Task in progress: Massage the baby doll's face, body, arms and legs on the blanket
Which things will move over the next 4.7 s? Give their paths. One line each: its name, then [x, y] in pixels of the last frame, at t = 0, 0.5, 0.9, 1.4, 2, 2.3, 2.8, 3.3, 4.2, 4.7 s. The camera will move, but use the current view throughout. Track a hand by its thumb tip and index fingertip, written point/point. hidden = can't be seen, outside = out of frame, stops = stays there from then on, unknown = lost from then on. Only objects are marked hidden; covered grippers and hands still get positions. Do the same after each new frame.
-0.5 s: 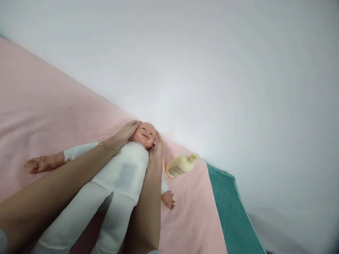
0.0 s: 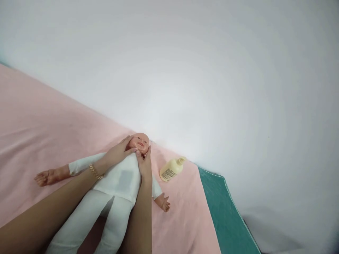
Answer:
left hand: [137, 146]/[135, 137] [137, 145]/[135, 136] [133, 141]/[132, 135] [138, 146]/[135, 136] [132, 140]/[131, 136] [139, 146]/[135, 136] [137, 144]/[135, 136] [135, 141]/[133, 135] [135, 142]/[134, 134] [139, 146]/[135, 135]
right hand: [139, 150]/[151, 145] [141, 148]/[150, 144] [150, 149]/[149, 145] [140, 149]/[150, 145] [147, 148]/[150, 145] [141, 149]/[150, 145] [143, 148]/[150, 144] [145, 147]/[149, 144] [146, 147]/[150, 145] [140, 148]/[150, 145]

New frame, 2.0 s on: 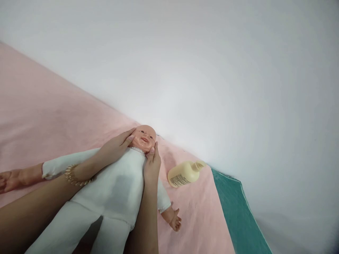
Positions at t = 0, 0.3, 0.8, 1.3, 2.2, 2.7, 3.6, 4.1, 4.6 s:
left hand: [134, 134]/[134, 128] [142, 143]/[139, 130] [141, 140]/[139, 129] [138, 136]/[137, 127] [137, 137]/[137, 127] [142, 143]/[138, 128] [138, 137]/[135, 127] [141, 141]/[138, 127] [136, 136]/[135, 127]
right hand: [153, 146]/[156, 141] [145, 146]/[157, 141] [147, 145]/[156, 140] [150, 144]/[156, 141] [152, 145]/[156, 141] [144, 145]/[156, 141] [150, 144]/[156, 140] [145, 145]/[155, 140] [153, 144]/[155, 140]

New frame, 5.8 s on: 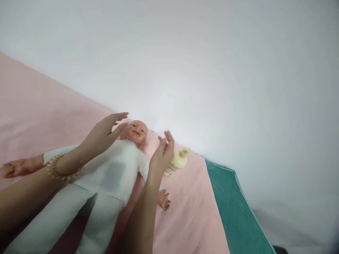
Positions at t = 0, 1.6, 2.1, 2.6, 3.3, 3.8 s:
left hand: [126, 123]/[127, 115] [192, 145]/[182, 155] [159, 143]/[161, 148] unknown
right hand: [167, 140]/[168, 132] [191, 154]/[192, 146] unknown

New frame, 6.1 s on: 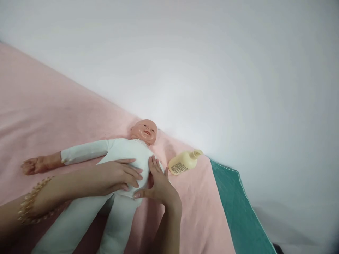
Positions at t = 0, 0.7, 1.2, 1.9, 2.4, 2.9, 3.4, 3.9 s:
left hand: [132, 185]/[137, 188] [115, 179]/[127, 143] [113, 179]/[124, 145] [123, 174]/[138, 160] [129, 182]/[144, 169] [112, 180]/[125, 143] [110, 180]/[125, 144] [112, 184]/[125, 142]
right hand: [133, 189]/[149, 157] [131, 189]/[150, 156] [109, 179]/[118, 153] [131, 192]/[151, 157] [131, 191]/[151, 157] [131, 190]/[151, 156] [104, 184]/[108, 158] [130, 173]/[148, 152]

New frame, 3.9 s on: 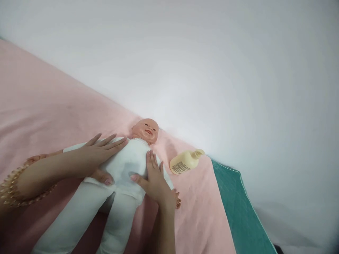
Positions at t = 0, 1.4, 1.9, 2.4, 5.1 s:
right hand: [131, 172]/[149, 151] [153, 182]/[156, 166] [136, 126]/[139, 129] [172, 185]/[176, 178] [167, 200]/[168, 193]

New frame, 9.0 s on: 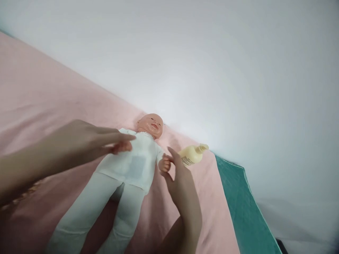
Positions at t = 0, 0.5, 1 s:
right hand: [166, 170]/[164, 150] [181, 168]/[183, 166] [180, 177]/[182, 176]

